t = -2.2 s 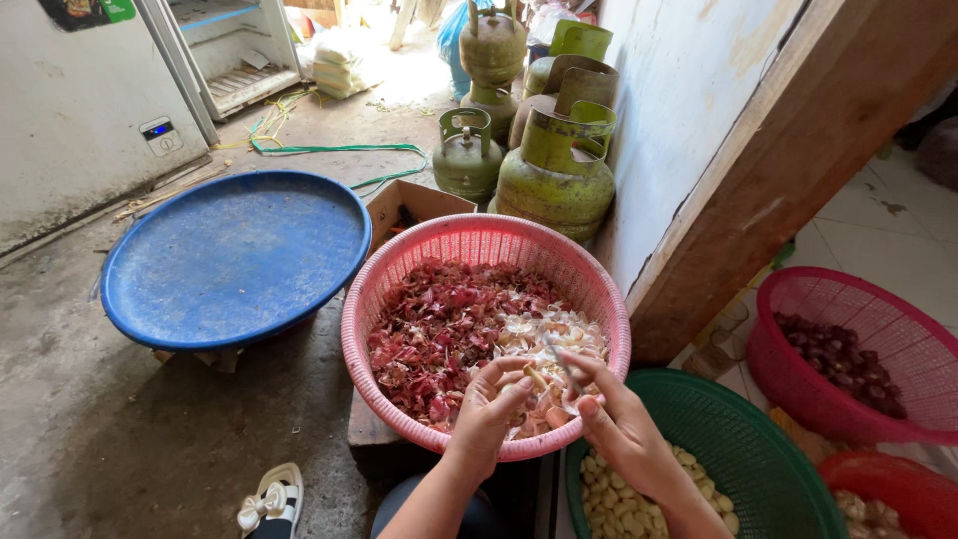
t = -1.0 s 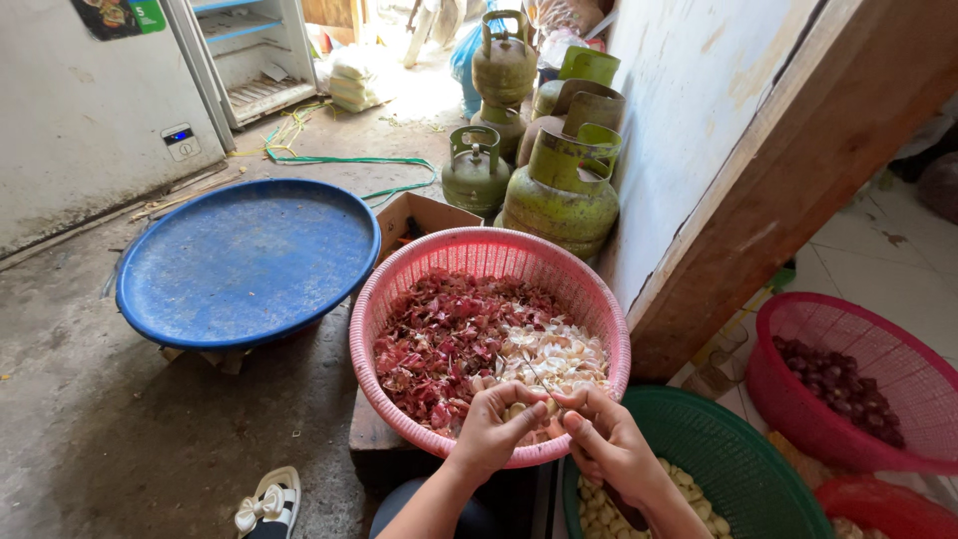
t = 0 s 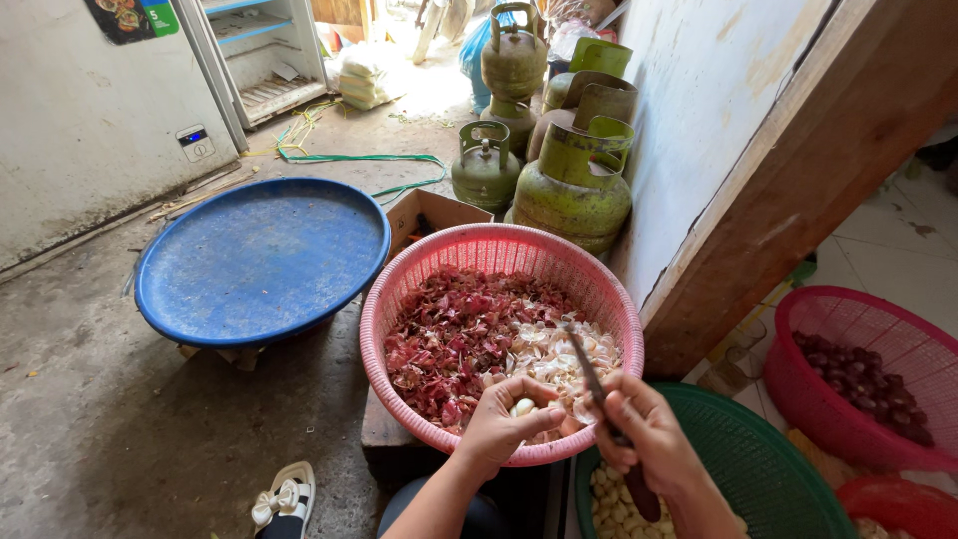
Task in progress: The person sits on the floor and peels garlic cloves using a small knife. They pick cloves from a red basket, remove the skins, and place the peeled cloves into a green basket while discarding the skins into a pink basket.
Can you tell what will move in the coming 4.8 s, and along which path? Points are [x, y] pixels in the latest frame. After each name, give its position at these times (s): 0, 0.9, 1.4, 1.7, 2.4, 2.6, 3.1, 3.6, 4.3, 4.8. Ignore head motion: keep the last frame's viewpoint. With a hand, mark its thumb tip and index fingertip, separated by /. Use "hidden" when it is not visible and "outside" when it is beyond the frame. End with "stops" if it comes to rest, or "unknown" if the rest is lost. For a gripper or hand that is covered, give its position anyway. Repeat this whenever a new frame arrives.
small knife with dark brown handle: [602, 403] [557, 410] [587, 418] [593, 419] [593, 431] [609, 419] [637, 400] [576, 382] [554, 403] [571, 395]
handful of garlic cloves: [525, 406] [518, 397] [523, 390] [529, 397] [535, 398] [532, 392] [583, 445] [516, 395] stops
left hand: [560, 412]/[555, 400] [542, 394]/[539, 387] [534, 390]/[539, 373] [553, 400]/[552, 388] [563, 404]/[558, 387] [551, 392]/[554, 379] [614, 442]/[618, 443] [499, 380]/[518, 379] [521, 373]/[532, 367] [543, 391]/[541, 382]
right hand: [612, 397]/[595, 399] [564, 423]/[552, 387] [593, 409]/[567, 387] [601, 411]/[577, 385] [594, 418]/[569, 386] [614, 407]/[591, 380] [610, 392]/[603, 360] [543, 404]/[556, 387] [546, 403]/[545, 397] [561, 397]/[563, 378]

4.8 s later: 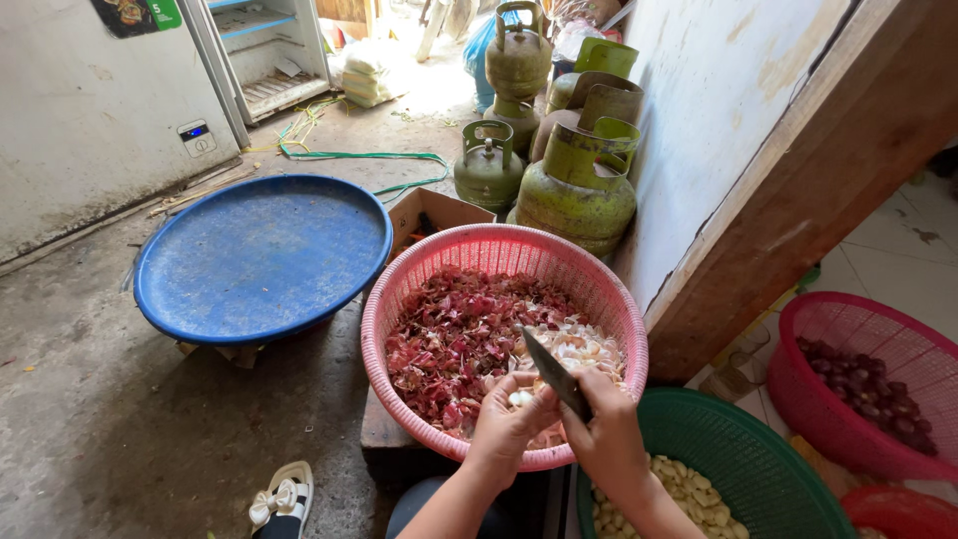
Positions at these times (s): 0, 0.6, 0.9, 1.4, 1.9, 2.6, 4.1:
small knife with dark brown handle: [575, 395] [602, 401] [591, 405] [574, 409] [569, 407] [584, 423] [581, 417]
left hand: [545, 390]/[544, 381] [550, 394]/[552, 386] [545, 391]/[545, 382] [542, 391]/[548, 383] [548, 397]/[552, 399] [559, 405]/[554, 402] [548, 394]/[546, 376]
right hand: [565, 397]/[566, 378] [574, 395]/[571, 382] [565, 409]/[570, 378] [571, 420]/[562, 375] [575, 410]/[566, 402] [597, 421]/[583, 416] [584, 406]/[563, 377]

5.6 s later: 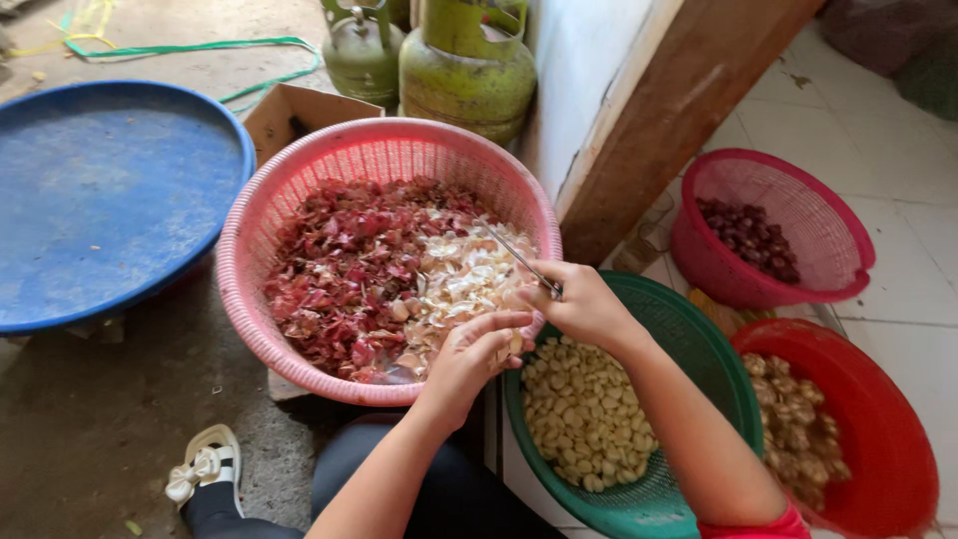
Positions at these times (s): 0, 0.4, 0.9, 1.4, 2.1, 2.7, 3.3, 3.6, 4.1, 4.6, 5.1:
small knife with dark brown handle: [548, 284] [544, 282] [508, 328] [504, 327] [499, 330] [506, 331] [529, 331] [516, 336] [519, 335] [550, 317] [555, 296]
handful of garlic cloves: [506, 343] [471, 327] [443, 314] [445, 320] [441, 325] [444, 319] [452, 315] [450, 319] [448, 316] [453, 310] [467, 327]
left hand: [509, 333]/[529, 320] [472, 308]/[476, 298] [462, 307]/[461, 287] [459, 305]/[466, 297] [469, 318]/[470, 310] [471, 313]/[471, 304] [475, 320]/[474, 297] [475, 315]/[476, 298] [479, 316]/[473, 298] [473, 300]/[480, 288] [472, 309]/[482, 279]
right hand: [523, 290]/[520, 266] [524, 303]/[530, 277] [492, 334]/[470, 291] [495, 342]/[471, 291] [482, 338]/[474, 309] [509, 323]/[497, 321] [517, 327]/[496, 288] [512, 327]/[490, 293] [519, 324]/[496, 296] [549, 302]/[525, 278] [526, 270]/[506, 248]

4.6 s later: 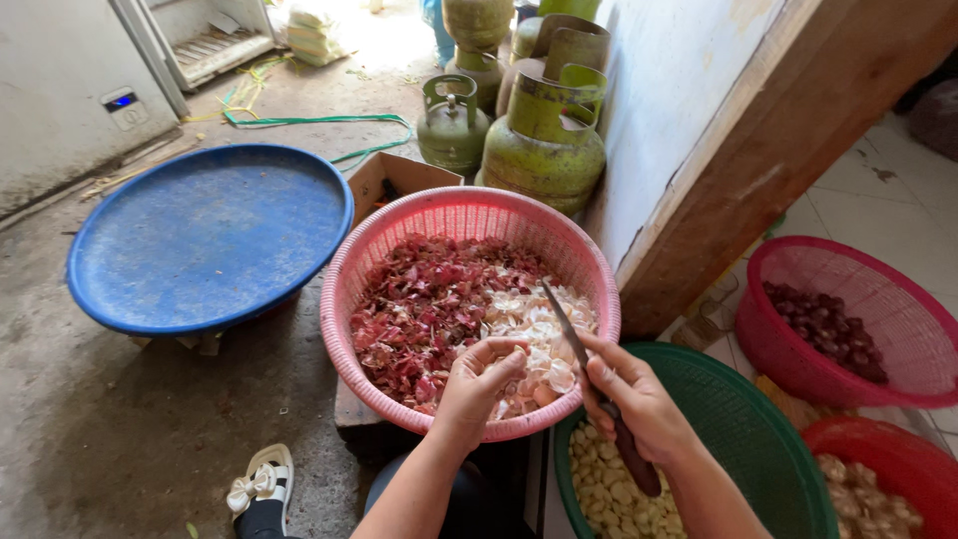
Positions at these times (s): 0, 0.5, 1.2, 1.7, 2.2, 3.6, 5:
small knife with dark brown handle: [593, 377] [598, 358] [541, 352] [571, 363] [586, 357] [541, 371] [582, 373]
handful of garlic cloves: [500, 364] [512, 381] [498, 381] [507, 363] [493, 379] [498, 372] [501, 366]
left hand: [519, 355]/[527, 345] [518, 364]/[528, 337] [501, 367]/[518, 339] [523, 362]/[524, 356] [501, 366]/[508, 357] [520, 360]/[521, 364] [526, 372]/[526, 348]
right hand: [593, 362]/[570, 339] [571, 331]/[553, 310] [513, 370]/[517, 360] [532, 364]/[530, 354] [556, 360]/[548, 352] [542, 375]/[532, 363] [562, 366]/[556, 323]

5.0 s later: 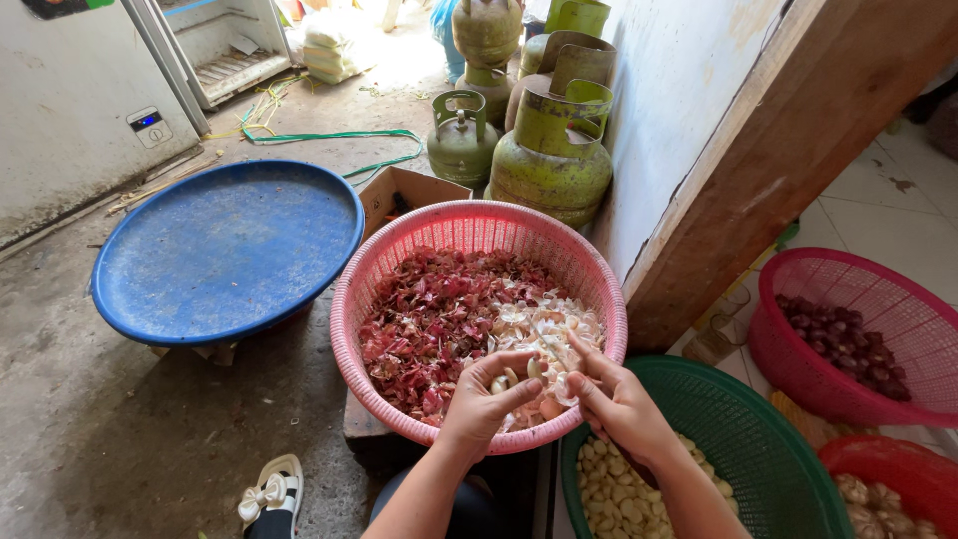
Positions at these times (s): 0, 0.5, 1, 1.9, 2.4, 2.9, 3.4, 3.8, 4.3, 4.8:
small knife with dark brown handle: [593, 386] [549, 398] [570, 402] [577, 411] [569, 411] [617, 389] [572, 406] [582, 404] [639, 388] [615, 374]
handful of garlic cloves: [512, 377] [509, 380] [512, 376] [511, 380] [507, 388] [512, 377] [509, 379] [509, 377] [549, 393] [531, 394]
left hand: [537, 384]/[537, 359] [533, 379]/[536, 363] [527, 372]/[533, 361] [525, 372]/[531, 363] [533, 383]/[528, 382] [533, 387]/[532, 363] [536, 382]/[527, 363] [533, 380]/[522, 361] [582, 400]/[578, 391] [518, 357]/[543, 356]
right hand: [572, 378]/[568, 335] [548, 402]/[537, 364] [572, 391]/[550, 365] [586, 396]/[554, 377] [577, 405]/[552, 377] [624, 373]/[596, 345] [572, 398]/[551, 362] [580, 391]/[556, 362] [639, 370]/[619, 340] [581, 369]/[576, 336]

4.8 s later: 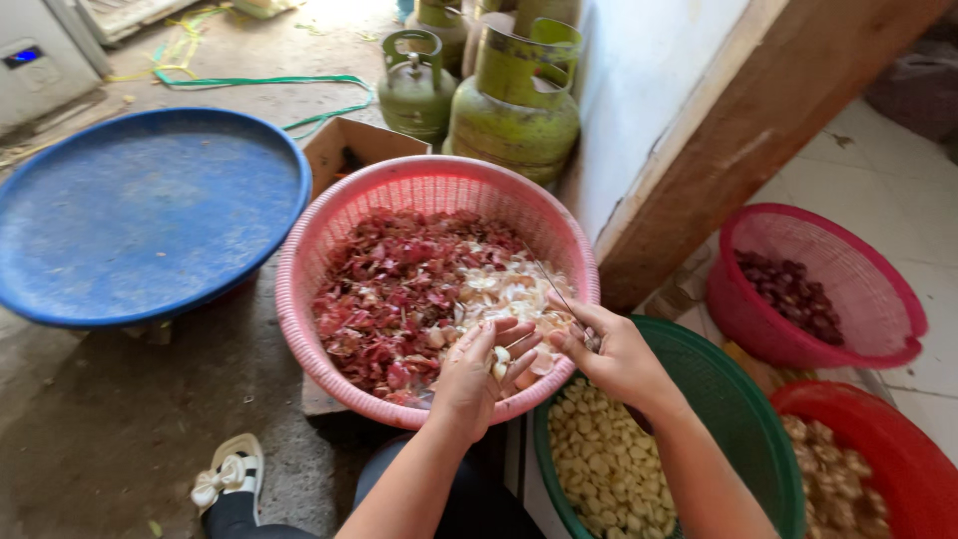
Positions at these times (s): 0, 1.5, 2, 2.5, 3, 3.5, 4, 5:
small knife with dark brown handle: [590, 337] [537, 343] [534, 351] [549, 363] [544, 359] [580, 359] [528, 358] [545, 363]
handful of garlic cloves: [501, 361] [476, 340] [471, 345] [480, 350] [480, 346] [481, 348] [473, 347] [474, 343]
left hand: [487, 323]/[513, 321] [502, 332]/[500, 326] [498, 332]/[502, 334] [510, 345]/[507, 341] [504, 334]/[511, 328] [513, 350]/[514, 334] [504, 341]/[503, 328] [499, 330]/[503, 318]
right hand: [555, 334]/[549, 300] [540, 347]/[518, 312] [530, 363]/[512, 321] [539, 349]/[517, 332] [552, 350]/[533, 343] [566, 329]/[549, 303] [531, 362]/[509, 326] [551, 351]/[524, 324]

